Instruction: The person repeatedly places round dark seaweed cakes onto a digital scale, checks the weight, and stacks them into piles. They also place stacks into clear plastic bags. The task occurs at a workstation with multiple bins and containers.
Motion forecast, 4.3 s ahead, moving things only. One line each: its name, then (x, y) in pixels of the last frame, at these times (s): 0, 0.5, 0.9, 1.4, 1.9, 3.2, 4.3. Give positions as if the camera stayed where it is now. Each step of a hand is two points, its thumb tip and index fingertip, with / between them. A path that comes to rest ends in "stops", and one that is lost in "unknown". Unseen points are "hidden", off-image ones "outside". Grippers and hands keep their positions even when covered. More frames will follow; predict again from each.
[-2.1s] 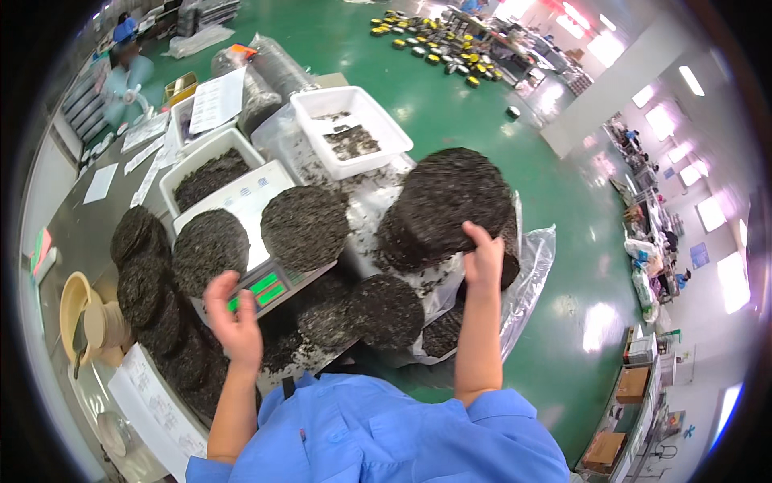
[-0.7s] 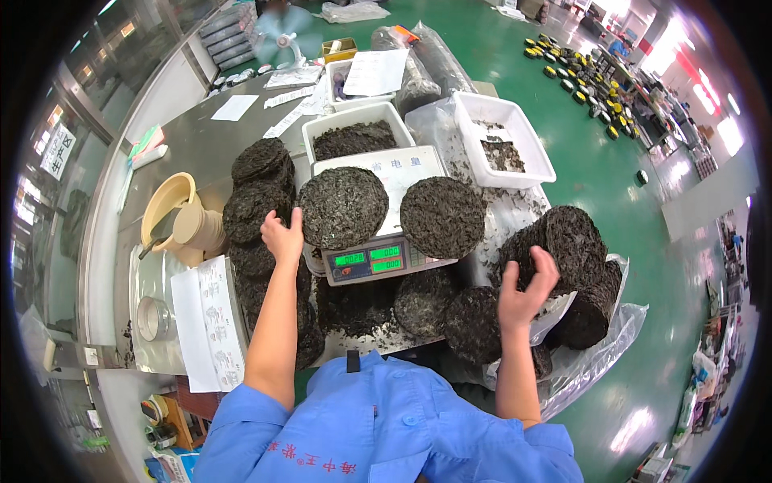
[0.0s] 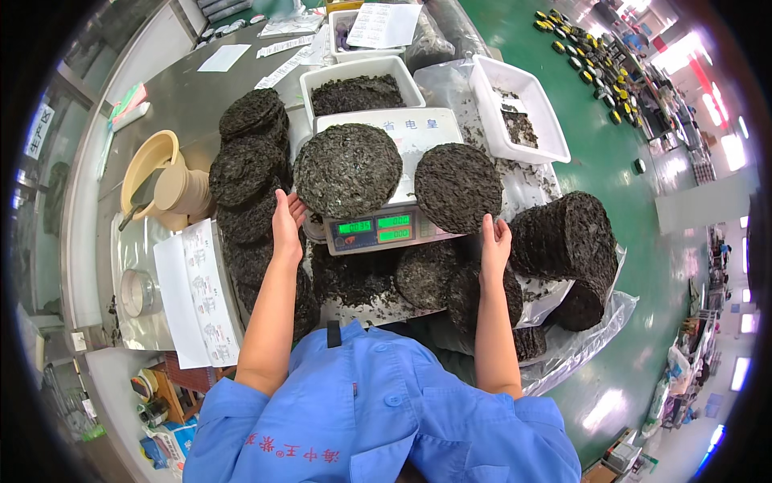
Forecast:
round dark seaweed cake: (457, 187) (457, 187) (457, 187) (457, 187) (457, 187) (344, 184) (249, 123)
round dark seaweed cake: (347, 170) (343, 168) (354, 163) (190, 187) (349, 228) (483, 293) (480, 304)
round dark seaweed cake: (590, 237) (590, 237) (589, 238) (370, 161) (344, 146) hidden hidden
left hand: (277, 189)/(294, 193) (316, 184)/(289, 167) (317, 185)/(306, 166) (178, 232)/(164, 223) (309, 242)/(300, 220) (277, 196)/(285, 187) (368, 232)/(356, 206)
right hand: (486, 217)/(498, 220) (486, 204)/(516, 197) (568, 255)/(577, 246) (432, 155)/(437, 142) (395, 226)/(408, 194) (376, 163)/(387, 154) (499, 319)/(515, 325)

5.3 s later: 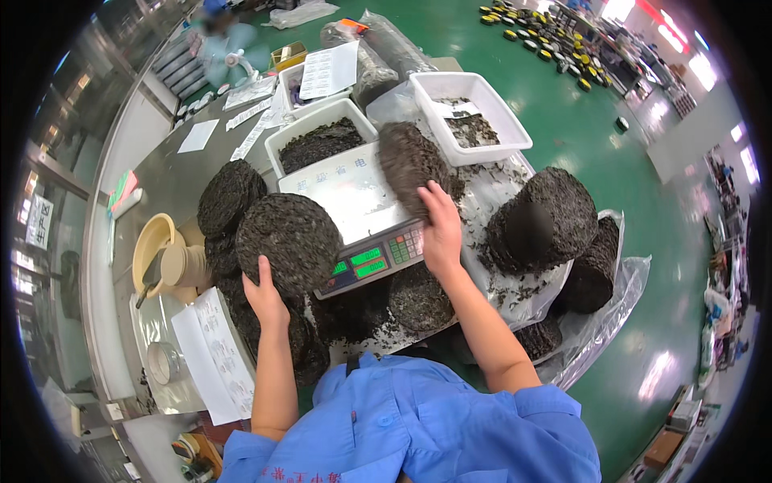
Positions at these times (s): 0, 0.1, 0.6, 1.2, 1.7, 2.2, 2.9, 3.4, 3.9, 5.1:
round dark seaweed cake: (287, 243) (292, 225) (319, 213) (319, 213) hidden hidden hidden hidden hidden hidden
round dark seaweed cake: (414, 169) (406, 185) (401, 185) (401, 185) (401, 185) (401, 185) (409, 187) (403, 240) (434, 312) (425, 305)
round dark seaweed cake: (561, 213) (561, 213) (563, 212) (442, 231) (314, 214) stops
round dark seaweed cake: hidden hidden hidden (560, 215) (560, 215) (560, 215) (560, 215) (560, 215) (554, 214) (388, 200)
left hand: (265, 254)/(256, 256) (263, 234)/(248, 246) (270, 240)/(252, 243) (385, 280)/(392, 250) (314, 269)/(311, 231) (275, 257)/(278, 252) (281, 238)/(285, 236) (367, 257)/(360, 235) (407, 317)/(407, 308) (364, 327)/(358, 317)
right hand: (427, 221)/(426, 194) (413, 235)/(411, 203) (570, 235)/(598, 239) (463, 285)/(461, 285) (444, 296)/(444, 281) (443, 260)/(458, 242) (440, 199)/(451, 198) (460, 241)/(464, 227) (563, 238)/(589, 243) (438, 263)/(437, 244)

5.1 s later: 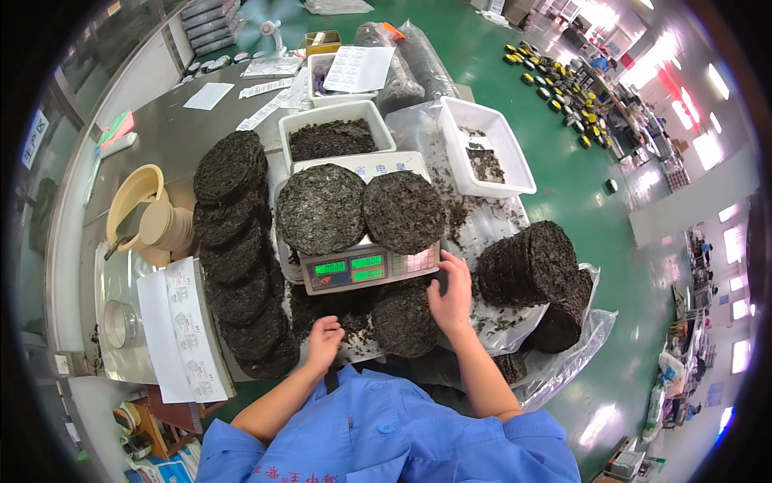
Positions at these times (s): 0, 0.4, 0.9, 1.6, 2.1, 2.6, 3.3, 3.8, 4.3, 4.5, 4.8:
round dark seaweed cake: (403, 211) (404, 210) (346, 188) (326, 207) (326, 207) (326, 207) (309, 212) (246, 342) (256, 339) (268, 343) (268, 343)
left hand: (343, 330)/(337, 318) (272, 229)/(268, 226) (267, 220)/(286, 212) (354, 349)/(335, 303) (351, 322)/(351, 315) (312, 225)/(317, 213) (284, 225)/(276, 217) (218, 342)/(218, 329) (235, 334)/(230, 316) (226, 343)/(218, 322) (241, 334)/(226, 319)
right hand: (437, 282)/(442, 264) (403, 268)/(416, 242) (358, 239)/(343, 210) (388, 342)/(388, 322) (391, 348)/(391, 331) (380, 331)/(381, 314) (338, 203)/(356, 181) (282, 352)/(290, 332) (291, 364)/(298, 347) (333, 365)/(335, 349) (401, 360)/(408, 326)

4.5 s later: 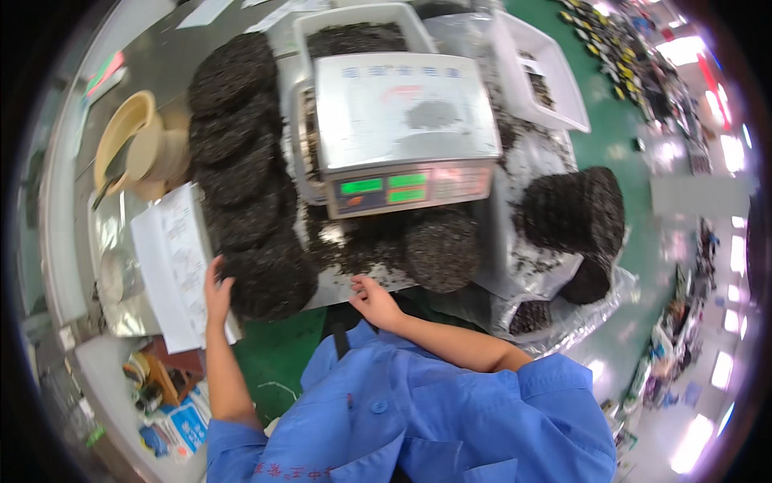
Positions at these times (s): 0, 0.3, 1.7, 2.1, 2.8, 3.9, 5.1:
round dark seaweed cake: (440, 250) (443, 248) (374, 121) (374, 121) (374, 121) (374, 121) hidden
round dark seaweed cake: hidden hidden (473, 254) (490, 238) (281, 131) (228, 156) (223, 184)
round dark seaweed cake: hidden hidden hidden (578, 270) (538, 128) (538, 128) (471, 130)
round dark seaweed cake: (604, 211) (604, 211) (604, 211) (604, 211) (604, 211) (527, 123) (365, 120)
left hand: (230, 280)/(220, 256) (247, 273)/(228, 256) (460, 321)/(479, 269) (477, 299)/(495, 243) (225, 161)/(220, 148) (185, 198)/(193, 179) (175, 229)/(187, 201)
right hand: (352, 300)/(354, 280) (427, 294)/(438, 257) (490, 278)/(486, 261) (482, 284)/(504, 235) (493, 201)/(515, 170) (554, 177)/(563, 155) (489, 155)/(517, 154)

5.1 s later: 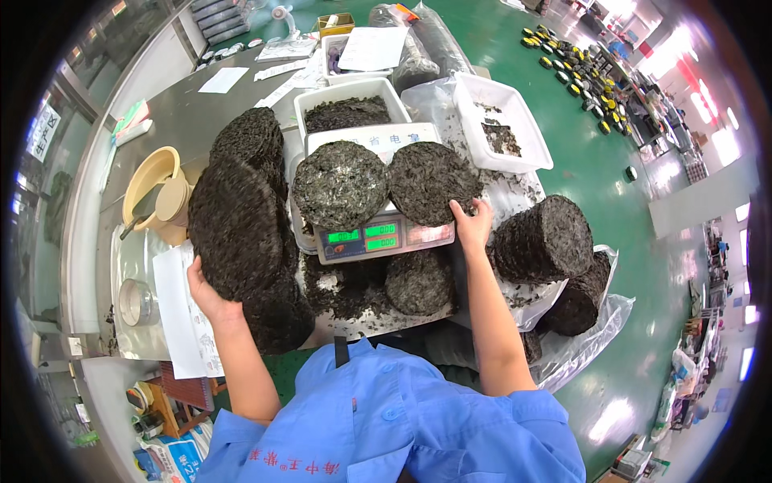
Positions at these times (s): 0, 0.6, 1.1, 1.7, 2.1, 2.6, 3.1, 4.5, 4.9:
round dark seaweed cake: (235, 229) (213, 268) (189, 274) (204, 299) (235, 306) (241, 315) (242, 305) (224, 298) (226, 289)
round dark seaweed cake: (431, 184) (422, 143) (270, 216) (300, 200) (350, 171) stops
left hand: (197, 257)/(207, 239) (190, 293)/(199, 277) (195, 288)/(201, 279) (212, 307)/(223, 305) (231, 310)/(245, 314) (238, 319)/(253, 322) (236, 306)/(250, 309) (234, 301)/(237, 304) (224, 292)/(237, 296)
right hand: (452, 204)/(480, 199) (448, 163)/(477, 149) (295, 190)/(303, 188) (333, 167)/(346, 157) (367, 307)/(369, 292) (353, 314)/(351, 293) (362, 201)/(346, 172) (353, 290)/(344, 281) (367, 279)/(359, 274)

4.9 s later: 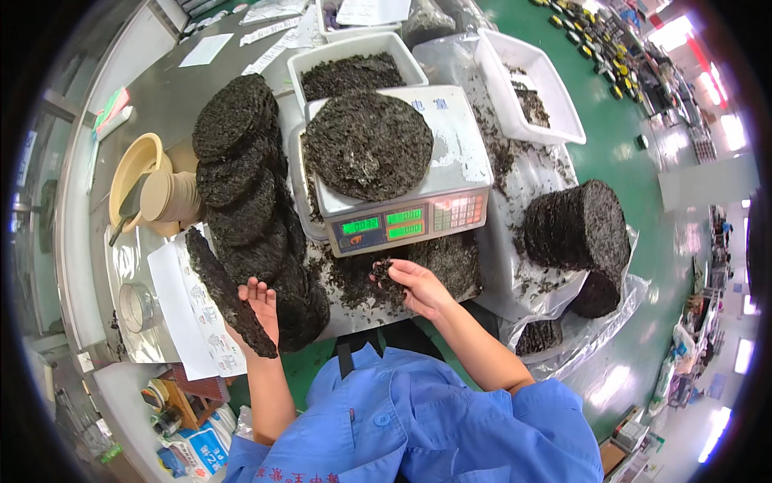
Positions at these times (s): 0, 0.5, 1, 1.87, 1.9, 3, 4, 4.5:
round dark seaweed cake: (229, 292) (305, 271) (449, 279) (440, 254) (440, 254) (440, 254) (446, 270) (454, 293)
round dark seaweed cake: (368, 145) (368, 145) (368, 145) (364, 146) (365, 144) (341, 160) (257, 284) (257, 284)
left hand: (228, 297)/(243, 300) (254, 281)/(264, 259) (353, 221)/(351, 212) (357, 188)/(344, 145) (358, 188)/(345, 146) (285, 155)/(283, 145) (207, 278)/(192, 269) (437, 299)/(434, 249)
right hand: (391, 270)/(381, 263) (432, 168)/(421, 154) (475, 286)/(486, 272) (414, 145)/(417, 141) (418, 143)/(421, 140) (388, 167)/(411, 148) (411, 313)/(418, 278) (485, 315)/(487, 297)

